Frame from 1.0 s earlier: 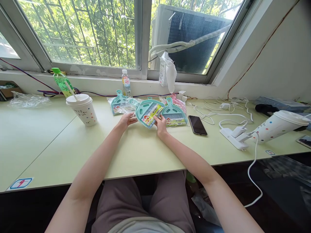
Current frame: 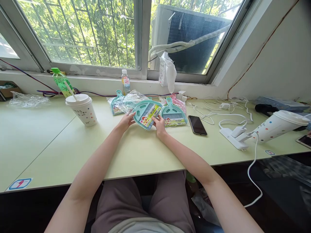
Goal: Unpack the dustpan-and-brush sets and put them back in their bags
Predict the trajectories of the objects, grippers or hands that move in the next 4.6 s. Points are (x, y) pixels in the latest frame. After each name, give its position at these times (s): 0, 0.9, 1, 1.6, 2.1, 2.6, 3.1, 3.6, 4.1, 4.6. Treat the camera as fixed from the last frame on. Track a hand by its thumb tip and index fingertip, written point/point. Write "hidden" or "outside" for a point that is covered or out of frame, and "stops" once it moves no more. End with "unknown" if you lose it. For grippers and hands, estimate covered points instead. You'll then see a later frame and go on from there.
left hand: (137, 113)/(137, 111) (136, 112)/(136, 111) (137, 112)/(138, 113) (134, 110)/(132, 105) (140, 112)/(141, 112) (137, 114)/(132, 110) (144, 115)/(142, 113) (145, 119)/(131, 109) (143, 120)/(146, 115) (146, 120)/(149, 116)

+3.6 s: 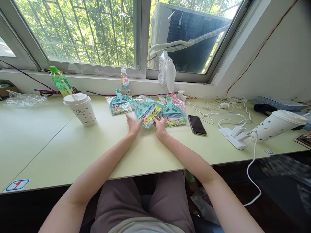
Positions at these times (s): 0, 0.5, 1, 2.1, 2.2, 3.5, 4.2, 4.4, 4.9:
left hand: (145, 119)/(130, 109) (142, 119)/(145, 115) (146, 119)/(149, 116) (132, 110)/(128, 107) (134, 111)/(132, 106) (147, 119)/(146, 116) (140, 116)/(141, 114) stops
right hand: (153, 117)/(155, 114) (153, 117)/(155, 114) (152, 117)/(155, 115) (150, 116)/(153, 115) (150, 116)/(152, 115) (158, 111)/(161, 107) (153, 114)/(155, 112) (155, 115)/(157, 113) (154, 113)/(157, 114)

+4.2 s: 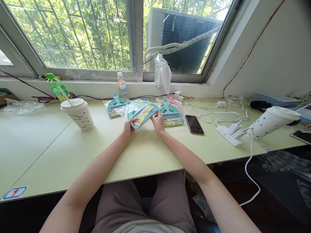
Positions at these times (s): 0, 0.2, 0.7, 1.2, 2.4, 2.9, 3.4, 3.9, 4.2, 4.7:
right hand: (150, 115)/(152, 113) (152, 116)/(155, 115) (151, 115)/(154, 116) (154, 113)/(155, 114) (156, 114)/(156, 116) (154, 114)/(156, 115) (156, 117)/(157, 112) (158, 113)/(156, 112) (160, 113)/(156, 111) (156, 113)/(156, 112)

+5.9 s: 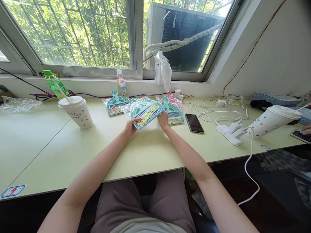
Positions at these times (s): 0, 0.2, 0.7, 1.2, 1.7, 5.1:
teal dustpan-and-brush set in clear bag: (146, 112) (146, 112) (143, 112) (142, 112) (138, 109) (126, 128)
left hand: (140, 119)/(142, 116) (140, 119)/(142, 117) (138, 118)/(139, 115) (137, 118)/(138, 114) (135, 116)/(136, 113) unknown
right hand: (157, 113)/(157, 114) (157, 112)/(156, 114) (157, 112)/(156, 112) (157, 109)/(159, 110) (158, 107)/(157, 111) (137, 127)/(135, 118)

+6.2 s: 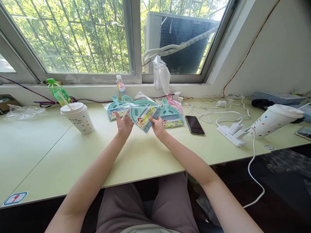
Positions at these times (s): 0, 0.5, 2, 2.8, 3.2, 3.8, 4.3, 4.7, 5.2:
teal dustpan-and-brush set in clear bag: (144, 115) (149, 111) (146, 112) (139, 117) (135, 118) (140, 119) (143, 114) (145, 113) (168, 120)
left hand: (121, 109)/(133, 108) (143, 116)/(145, 114) (144, 119)/(141, 116) (129, 119)/(132, 117) (126, 118)/(129, 117) (132, 125)/(133, 120) (136, 121)/(136, 112) (138, 119)/(135, 113) (159, 128)/(159, 123)
right hand: (148, 116)/(151, 113) (152, 114)/(155, 109) (150, 114)/(152, 113) (152, 120)/(145, 114) (149, 121)/(143, 118) (151, 116)/(148, 116) (154, 116)/(156, 110) (156, 117)/(158, 112) (180, 120)/(182, 107)

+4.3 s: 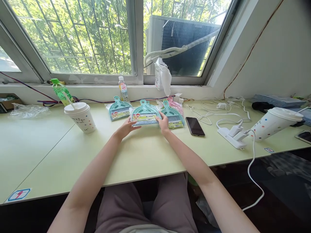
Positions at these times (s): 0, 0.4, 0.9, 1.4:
teal dustpan-and-brush set in clear bag: (145, 115) (146, 113) (169, 120) (169, 120)
left hand: (137, 122)/(137, 112) (139, 120)/(136, 113) (160, 128)/(160, 124) (159, 128)/(160, 122)
right hand: (155, 117)/(157, 111) (157, 118)/(159, 113) (181, 121)/(183, 108) (177, 128)/(177, 124)

